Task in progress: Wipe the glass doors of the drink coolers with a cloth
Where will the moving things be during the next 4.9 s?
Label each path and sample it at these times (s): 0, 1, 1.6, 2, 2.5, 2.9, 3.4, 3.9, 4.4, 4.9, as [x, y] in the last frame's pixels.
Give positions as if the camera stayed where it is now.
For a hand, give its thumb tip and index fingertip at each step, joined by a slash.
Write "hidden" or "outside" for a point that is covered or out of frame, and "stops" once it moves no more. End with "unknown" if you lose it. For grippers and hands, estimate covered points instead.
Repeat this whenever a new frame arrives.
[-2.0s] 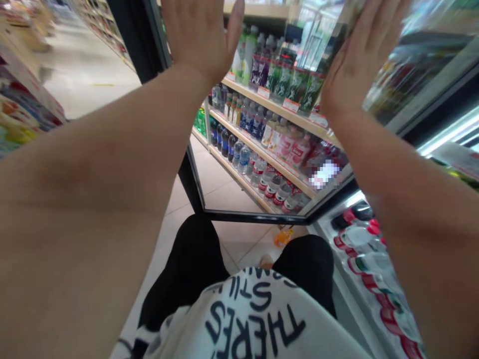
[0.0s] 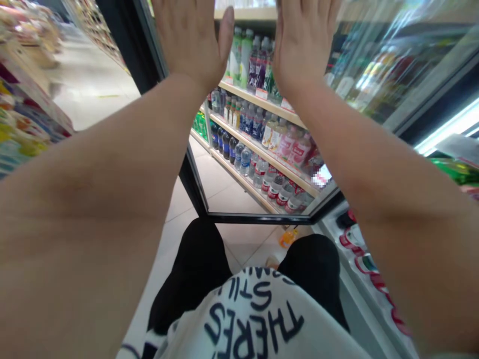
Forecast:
pale patterned cleaning cloth: [298, 8] outside outside outside [265, 76] [261, 89] [260, 54] [240, 117] [227, 112] [234, 20]
right hand: [284, 12]/outside [284, 19]/outside [307, 17]/outside [301, 33]/outside [258, 103]/[259, 65] [360, 33]/outside [349, 50]/outside [349, 58]/[374, 5] [351, 62]/[373, 8] [352, 62]/[371, 6]

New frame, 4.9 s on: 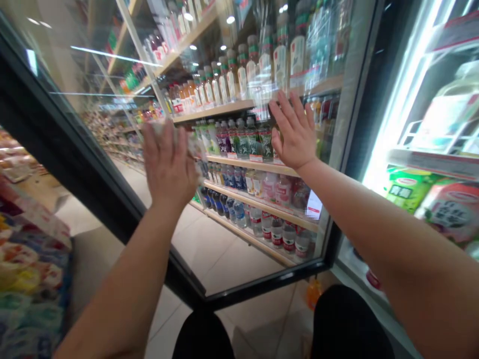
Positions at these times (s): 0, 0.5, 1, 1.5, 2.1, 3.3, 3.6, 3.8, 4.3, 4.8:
pale patterned cleaning cloth: [174, 146] [218, 104] [219, 118] [220, 166] [220, 214] [241, 189] [258, 205] [261, 206] [287, 213] [316, 209]
left hand: [193, 160]/[185, 129] [233, 127]/[237, 97] [239, 147]/[245, 120] unknown
right hand: [275, 133]/[268, 104] [275, 132]/[268, 104] [276, 133]/[270, 105] [277, 133]/[273, 104] [270, 150]/[278, 119] [278, 156]/[276, 130] [283, 179]/[278, 155] [266, 222]/[265, 199] [288, 215]/[290, 197] [314, 213]/[324, 195]

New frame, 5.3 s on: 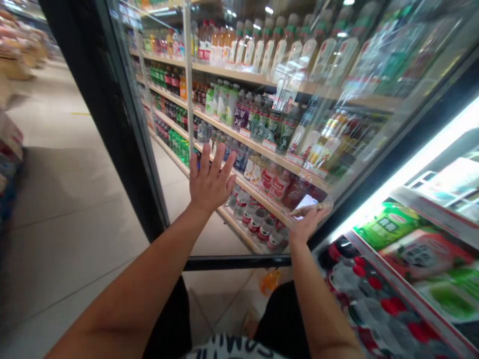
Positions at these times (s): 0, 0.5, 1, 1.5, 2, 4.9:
pale patterned cleaning cloth: [310, 210] [289, 189] [266, 183] [257, 171] [260, 172] [259, 210]
right hand: [309, 208]/[326, 200] [283, 198]/[289, 179] [258, 199]/[255, 182] [247, 189]/[244, 172] [252, 186]/[249, 168] [256, 214]/[252, 206]

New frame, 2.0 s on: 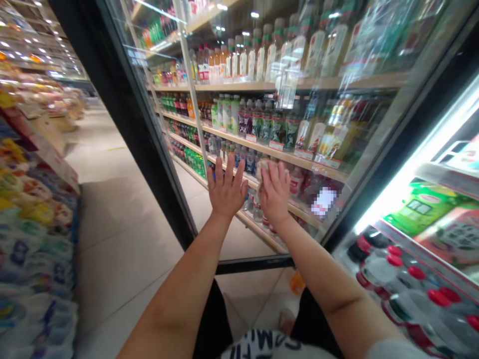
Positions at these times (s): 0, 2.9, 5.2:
pale patterned cleaning cloth: [269, 173] [275, 208] [279, 206]
right hand: [264, 187]/[258, 171] [273, 213]/[268, 206] [274, 209]/[264, 203]

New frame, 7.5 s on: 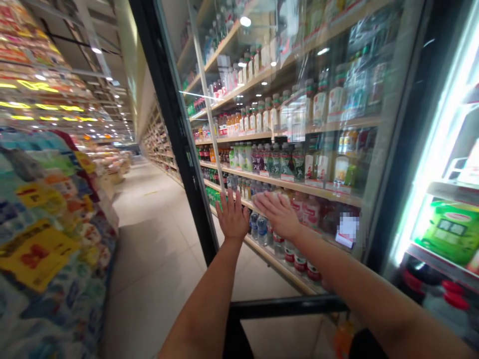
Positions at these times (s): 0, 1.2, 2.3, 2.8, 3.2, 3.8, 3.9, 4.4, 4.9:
pale patterned cleaning cloth: [268, 203] [276, 218] [336, 185] [355, 192] [352, 183] [291, 200] [288, 197] [279, 181] [287, 172]
right hand: [269, 208]/[255, 196] [279, 219]/[266, 209] [325, 195]/[326, 178] [354, 195]/[367, 179] [344, 188]/[360, 173] [288, 201]/[283, 184] [282, 200]/[274, 186] [273, 194]/[266, 179] [280, 187]/[274, 171]

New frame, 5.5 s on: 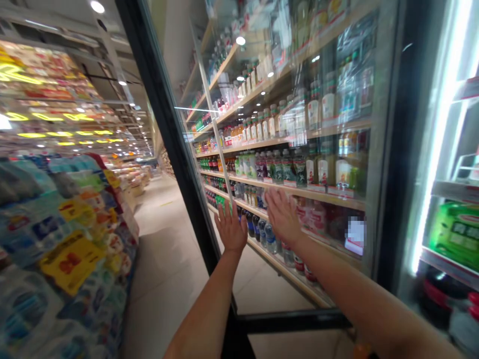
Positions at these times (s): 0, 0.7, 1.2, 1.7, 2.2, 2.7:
pale patterned cleaning cloth: [277, 202] [261, 214] [271, 215] [274, 211] [266, 209] [271, 205]
left hand: [243, 218]/[236, 203] [265, 223]/[256, 205] [288, 217]/[281, 202] [289, 216]/[287, 201] [285, 215]/[277, 199] [287, 211]/[286, 195]
right hand: [270, 206]/[264, 191] [296, 197]/[296, 179] [296, 198]/[295, 181] stops

